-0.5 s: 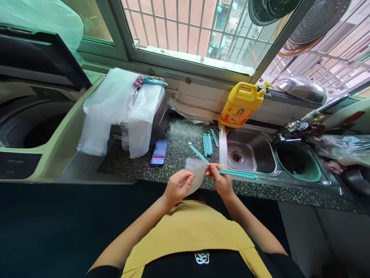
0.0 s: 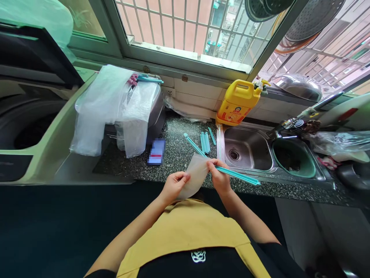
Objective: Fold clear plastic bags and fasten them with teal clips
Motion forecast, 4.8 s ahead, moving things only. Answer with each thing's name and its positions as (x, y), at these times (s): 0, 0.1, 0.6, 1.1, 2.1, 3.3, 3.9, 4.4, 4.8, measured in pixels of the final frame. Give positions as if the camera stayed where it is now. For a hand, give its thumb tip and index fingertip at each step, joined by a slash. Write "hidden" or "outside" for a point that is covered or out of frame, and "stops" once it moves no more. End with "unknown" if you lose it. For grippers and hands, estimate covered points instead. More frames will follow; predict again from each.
long teal sealing clip: (215, 165) (215, 166) (214, 166) (215, 161) (217, 171) (190, 163) (196, 159) (197, 162) (198, 166)
left hand: (191, 175)/(188, 183) (190, 175)/(186, 183) (190, 162)/(190, 166) (188, 159)/(187, 162) (193, 158)/(189, 158) (190, 165)/(186, 167) (176, 151)/(176, 152) (191, 160)/(190, 158) (192, 166)/(192, 163)
right hand: (207, 162)/(206, 166) (208, 161)/(206, 165) (205, 161)/(205, 163) (209, 162)/(208, 162) (208, 167)/(213, 170) (202, 165)/(200, 165) (208, 162)/(207, 163) (206, 166)/(205, 165) (207, 169)/(207, 170)

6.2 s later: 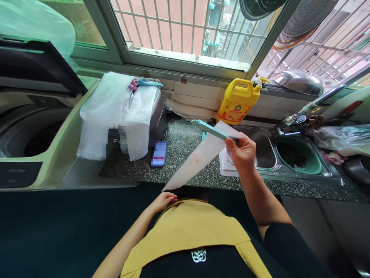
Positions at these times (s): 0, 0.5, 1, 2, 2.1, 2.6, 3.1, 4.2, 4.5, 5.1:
long teal sealing clip: (214, 131) (184, 149) (166, 133) (170, 171) (167, 159) (170, 153) (163, 95) (149, 89) stops
clear plastic bag with label: (196, 159) (187, 165) (176, 161) (179, 189) (176, 184) (153, 188) (136, 148) (122, 131) (120, 131) (114, 126)
left hand: (179, 197)/(177, 199) (193, 153)/(191, 147) (175, 132)/(172, 130) (184, 174)/(184, 170) (182, 174)/(181, 173) (155, 176)/(152, 181) (127, 141)/(129, 145) (112, 121)/(118, 117) (110, 126)/(113, 114) (171, 149)/(174, 144)
right hand: (225, 139)/(223, 139) (197, 151)/(199, 147) (184, 172)/(183, 178) (190, 169)/(185, 165) (187, 159)/(182, 154) (176, 157)/(176, 157) (174, 105)/(173, 103) (152, 91)/(151, 90) (149, 95)/(150, 94) (211, 114)/(210, 114)

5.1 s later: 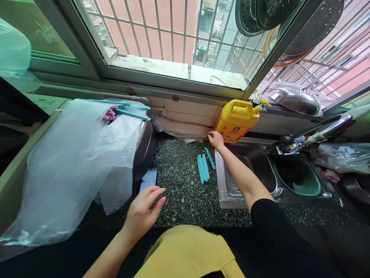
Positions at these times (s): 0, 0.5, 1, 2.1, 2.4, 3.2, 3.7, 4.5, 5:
clear plastic bag: (184, 131) (184, 131) (187, 128) (218, 163) (216, 191) outside outside outside outside
left hand: (161, 199)/(165, 192) (190, 149)/(191, 149) (195, 136)/(196, 132) (211, 150)/(210, 156) (198, 176)/(195, 179) outside outside (121, 263)/(121, 249) (174, 252)/(176, 250)
right hand: (208, 135)/(206, 134) (203, 134)/(201, 133) (199, 134)/(199, 136) (228, 148)/(226, 151) (230, 165)/(227, 166) (181, 258)/(177, 265) outside (229, 250)/(227, 237) (240, 265)/(233, 255)

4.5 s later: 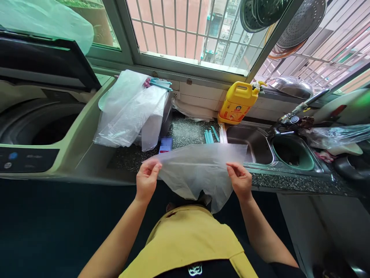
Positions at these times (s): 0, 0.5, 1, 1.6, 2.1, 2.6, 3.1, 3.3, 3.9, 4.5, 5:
clear plastic bag: (198, 171) (218, 175) (202, 171) (176, 175) (160, 178) (146, 184) (173, 185) (168, 186) (185, 189) (188, 188) (208, 193)
left hand: (158, 164)/(157, 161) (192, 158)/(192, 163) (184, 168)/(181, 176) (153, 167)/(152, 174) (138, 179)/(140, 183) (121, 190)/(118, 191) (155, 186)/(155, 187) (146, 196)/(147, 188) (134, 163)/(143, 146) (179, 152)/(181, 152) (196, 195)/(197, 200)
right hand: (228, 167)/(227, 161) (234, 165)/(230, 169) (238, 159)/(234, 153) (196, 186)/(192, 183) (173, 186)/(174, 186) (184, 171)/(184, 175) (186, 153)/(179, 148) (198, 151)/(196, 156) (237, 174)/(228, 174) (236, 171)/(228, 171) (235, 162)/(230, 165)

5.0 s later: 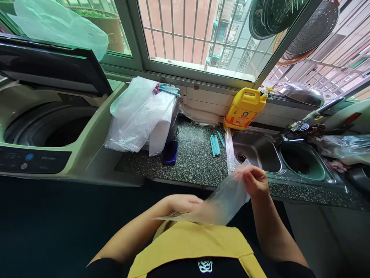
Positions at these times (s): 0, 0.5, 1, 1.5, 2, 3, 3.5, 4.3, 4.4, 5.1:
clear plastic bag: (217, 205) (210, 189) (219, 185) (229, 186) (242, 179) (240, 189) (206, 188) (206, 195) (206, 195) (204, 187)
left hand: (202, 204)/(203, 208) (176, 155)/(173, 152) (177, 151)/(171, 149) (182, 186)/(201, 178) (198, 168)/(196, 168) (230, 160)/(228, 159) (190, 154)/(198, 152) (196, 162)/(196, 167) (195, 161)/(196, 166) (191, 158)/(194, 164)
right hand: (246, 174)/(239, 176) (251, 180)/(243, 180) (255, 184)/(249, 190) (263, 177)/(255, 176) (285, 162)/(272, 165) (230, 157)/(223, 165) (234, 164)/(228, 169) (204, 168)/(202, 170) (202, 168)/(200, 170) (207, 167)/(203, 159)

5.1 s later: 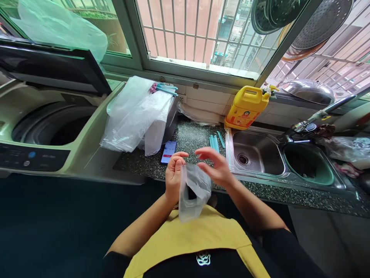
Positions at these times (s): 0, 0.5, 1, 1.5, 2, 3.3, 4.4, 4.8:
clear plastic bag: (194, 191) (208, 183) (218, 177) (212, 167) (203, 170) (215, 156) (208, 167) (165, 151)
left hand: (181, 160)/(185, 166) (190, 157)/(194, 157) (215, 156)/(218, 142) (205, 147)/(205, 151) (182, 169)/(187, 170) (186, 178)/(186, 169) (192, 169)/(192, 158) (149, 144)/(149, 144)
right hand: (197, 169)/(194, 161) (237, 189)/(238, 194) (227, 162)/(231, 159) (236, 164)/(236, 144) (230, 165)/(234, 167) (241, 144)/(244, 147) (227, 145)/(230, 150) (226, 140)/(221, 140)

